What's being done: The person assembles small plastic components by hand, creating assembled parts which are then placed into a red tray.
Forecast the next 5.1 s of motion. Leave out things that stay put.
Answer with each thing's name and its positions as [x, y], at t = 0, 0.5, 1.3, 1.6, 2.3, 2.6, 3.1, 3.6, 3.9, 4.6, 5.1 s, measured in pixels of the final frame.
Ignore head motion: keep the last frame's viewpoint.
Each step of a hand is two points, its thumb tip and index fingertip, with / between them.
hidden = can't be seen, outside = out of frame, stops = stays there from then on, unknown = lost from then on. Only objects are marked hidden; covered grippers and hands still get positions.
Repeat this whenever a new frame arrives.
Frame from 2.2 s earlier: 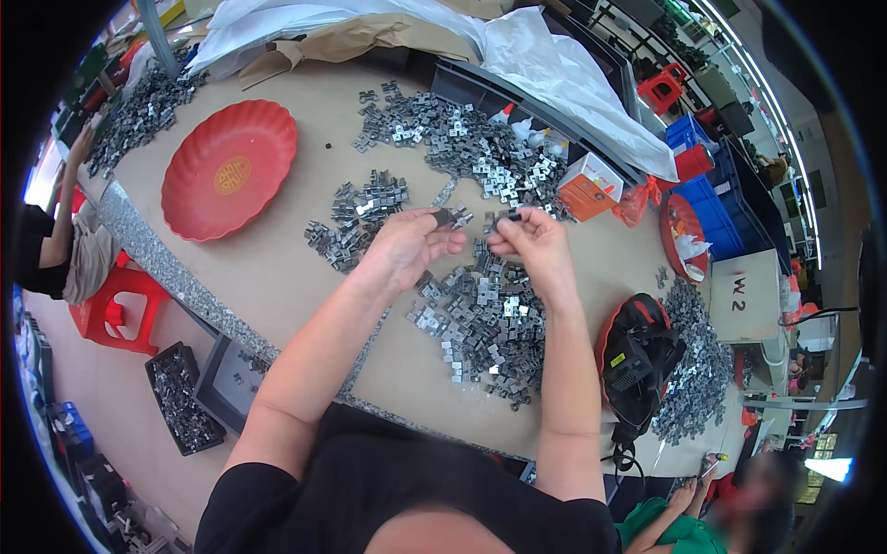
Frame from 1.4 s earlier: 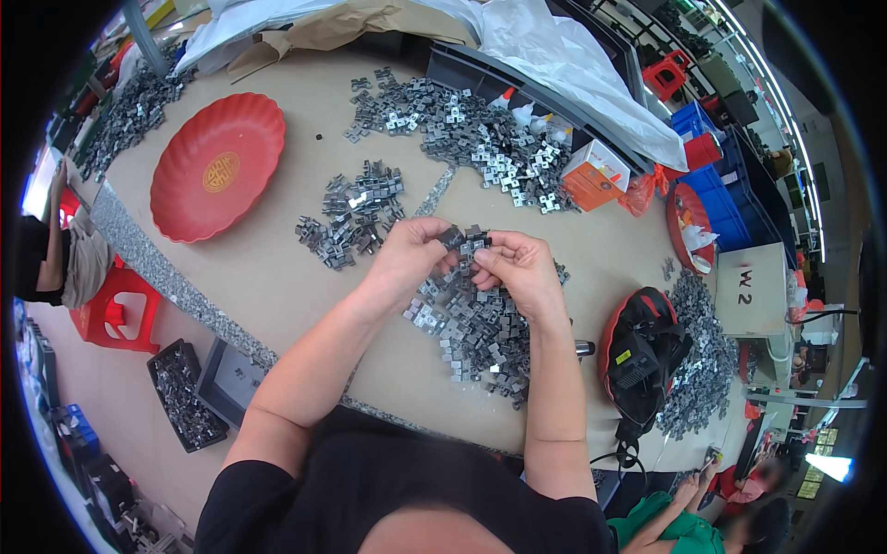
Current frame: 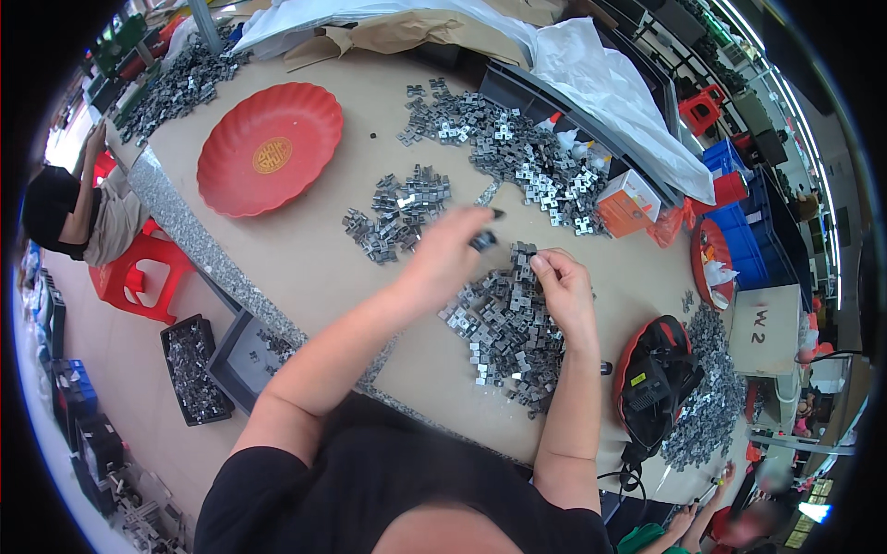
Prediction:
small metal hinge leaf: hidden hidden [434, 211] [493, 209] [503, 245] [502, 247] [509, 256] [525, 265] [516, 278] hidden hidden
small metal hinge leaf: hidden hidden hidden hidden [519, 248] [515, 252] [520, 254] [534, 262] [520, 278] hidden hidden
small metal hinge leaf: hidden hidden hidden hidden hidden hidden hidden hidden hidden [546, 209] [511, 211]
left hand: [468, 251]/[487, 222] [417, 238]/[435, 205] [439, 226]/[440, 224] [468, 204]/[481, 206] [491, 239]/[500, 241] [491, 241]/[498, 241] [501, 275]/[510, 255] [503, 284]/[520, 271] [453, 248]/[475, 229] [481, 220]/[484, 217] [472, 214]/[481, 211]
right hand: [534, 266]/[532, 268] [531, 280]/[534, 273] [524, 198]/[541, 190] [548, 206]/[553, 198] [520, 259]/[521, 243] [519, 262]/[519, 246] [531, 267]/[528, 257] [538, 270]/[534, 267] [533, 272]/[538, 270] [553, 212]/[549, 200] [519, 221]/[517, 207]

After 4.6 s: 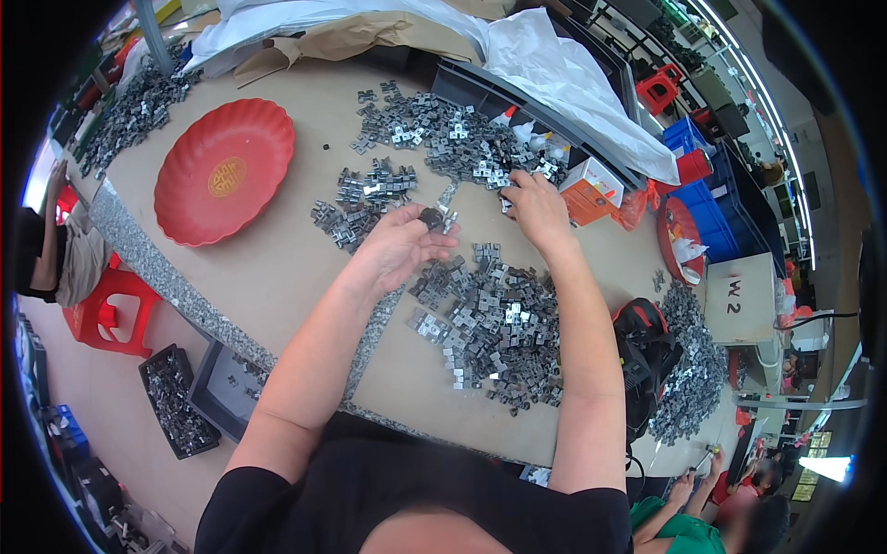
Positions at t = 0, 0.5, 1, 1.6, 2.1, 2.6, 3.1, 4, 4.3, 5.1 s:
small metal hinge leaf: [445, 219] [444, 218] [446, 213] [459, 243] [464, 251] [481, 252] [456, 275] hidden hidden hidden
small metal hinge leaf: [506, 205] [470, 210] [477, 219] [473, 249] [477, 251] [489, 250] [460, 275] hidden hidden hidden
left hand: [441, 223]/[444, 220] [431, 218]/[440, 214] [433, 218]/[441, 213] [451, 235]/[458, 236] [460, 259]/[469, 248] [465, 277]/[480, 272] [408, 223]/[413, 210] [409, 238]/[418, 220] [413, 235]/[423, 212] [434, 232]/[446, 218]
right hand: [514, 207]/[508, 195] [480, 219]/[476, 205] [481, 231]/[503, 223] [483, 256]/[481, 240] [486, 256]/[480, 246] [494, 259]/[493, 260] [482, 270]/[487, 269] [525, 218]/[522, 217] [523, 219]/[522, 210] [505, 239]/[512, 223]

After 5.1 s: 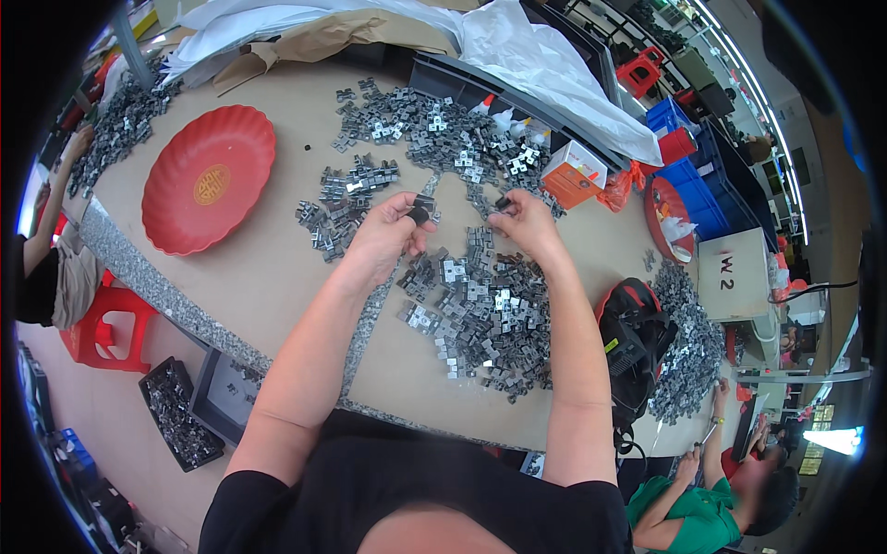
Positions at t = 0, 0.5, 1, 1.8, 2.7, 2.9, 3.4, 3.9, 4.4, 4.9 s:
small metal hinge leaf: [427, 211] [438, 224] [446, 236] [447, 240] [452, 236] [460, 241] [470, 248] [461, 276] hidden hidden
small metal hinge leaf: [489, 212] [480, 229] [461, 241] [462, 243] [463, 236] [469, 240] [481, 247] [465, 276] hidden hidden
left hand: [419, 224]/[431, 209] [432, 231]/[445, 219] [439, 244]/[462, 226] [439, 247]/[462, 226] [443, 262]/[466, 229] [445, 265]/[466, 232] [447, 272]/[465, 263] [369, 225]/[373, 218] [361, 218]/[373, 205] [365, 231]/[382, 212]
right hand: [491, 227]/[498, 211] [484, 234]/[489, 213] [471, 247]/[472, 239] [472, 248]/[469, 237] [471, 252]/[468, 245] [474, 256]/[477, 254] [482, 262]/[484, 263] [473, 275]/[492, 278] [483, 216]/[497, 203] [479, 221]/[484, 202]

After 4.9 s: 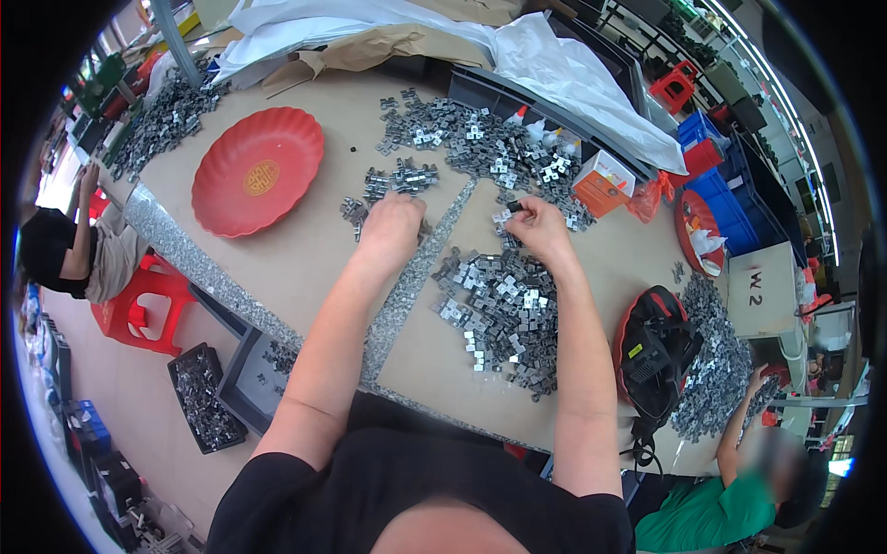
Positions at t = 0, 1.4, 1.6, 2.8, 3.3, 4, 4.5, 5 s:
small metal hinge leaf: hidden [475, 240] [477, 240] [483, 255] [469, 265] hidden hidden hidden
small metal hinge leaf: [502, 217] [488, 249] [488, 250] [487, 253] [472, 265] hidden hidden hidden
small metal hinge leaf: hidden hidden hidden hidden hidden [443, 199] [469, 195] [482, 210]
left hand: [403, 230]/[420, 213] [465, 248]/[481, 237] [465, 248]/[481, 239] [436, 221]/[446, 206] [403, 207]/[427, 189] [431, 207]/[442, 192] [464, 198]/[475, 188] [474, 224]/[488, 203]
right hand: [512, 226]/[517, 209] [501, 256]/[499, 240] [500, 256]/[499, 241] [495, 255]/[495, 256] [474, 290]/[488, 284] [546, 218]/[553, 213] [533, 226]/[539, 213] [539, 227]/[533, 223]

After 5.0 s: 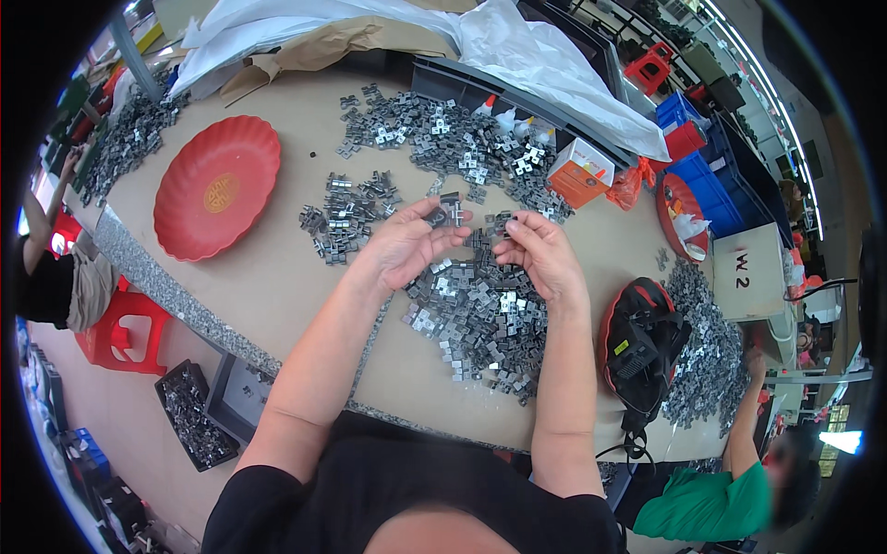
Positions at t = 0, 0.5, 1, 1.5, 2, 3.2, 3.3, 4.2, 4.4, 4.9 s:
small metal hinge leaf: [452, 211] [459, 218] [454, 224] [456, 231] [454, 231] [476, 237] [478, 240] hidden hidden hidden
small metal hinge leaf: [499, 226] [496, 231] [486, 233] [468, 238] [466, 237] [487, 234] [487, 237] hidden hidden hidden
small metal hinge leaf: hidden hidden hidden hidden hidden hidden hidden [398, 236] [398, 237] [443, 238]
small metal hinge leaf: hidden hidden hidden hidden hidden hidden hidden [503, 225] [503, 222] [471, 241]
left hand: [444, 226]/[458, 202] [450, 230]/[461, 212] [451, 240]/[465, 216] [454, 236]/[468, 220] [454, 235]/[466, 218] [464, 264]/[480, 253] [459, 263]/[477, 253] [372, 202]/[367, 192] [385, 234]/[385, 226] [431, 237]/[442, 234]
right hand: [514, 225]/[507, 221] [508, 230]/[507, 220] [498, 233]/[495, 224] [479, 240]/[478, 235] [475, 242]/[477, 235] [495, 243]/[492, 239] [492, 241]/[489, 238] [509, 225]/[521, 218] [502, 230]/[515, 224] [474, 253]/[475, 230]

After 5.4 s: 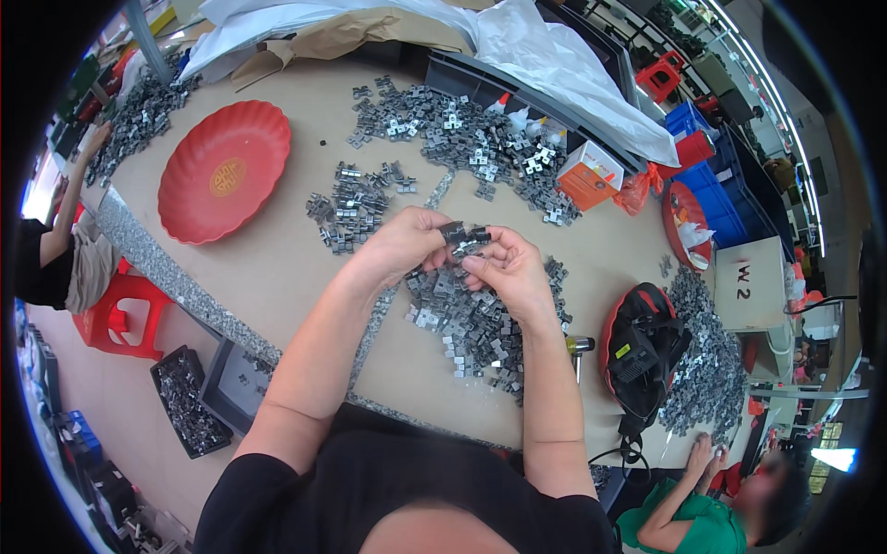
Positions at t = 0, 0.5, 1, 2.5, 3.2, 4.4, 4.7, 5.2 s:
small metal hinge leaf: hidden hidden hidden [438, 173] [455, 218] [484, 241] [479, 245] hidden
small metal hinge leaf: hidden hidden hidden [490, 192] [471, 240] [493, 238] [483, 245] hidden
left hand: [462, 235]/[462, 247] [455, 247]/[464, 255] [446, 252]/[471, 239] [426, 186]/[432, 179] [441, 217]/[452, 216] [467, 262]/[481, 251] [438, 239]/[448, 228] [381, 177]/[383, 173]
right hand: [468, 262]/[473, 238] [473, 259]/[474, 242] [489, 247]/[484, 242] [486, 211]/[499, 219] [484, 249]/[481, 232] [497, 248]/[492, 250] [491, 252]/[488, 255] [518, 256]/[524, 257]

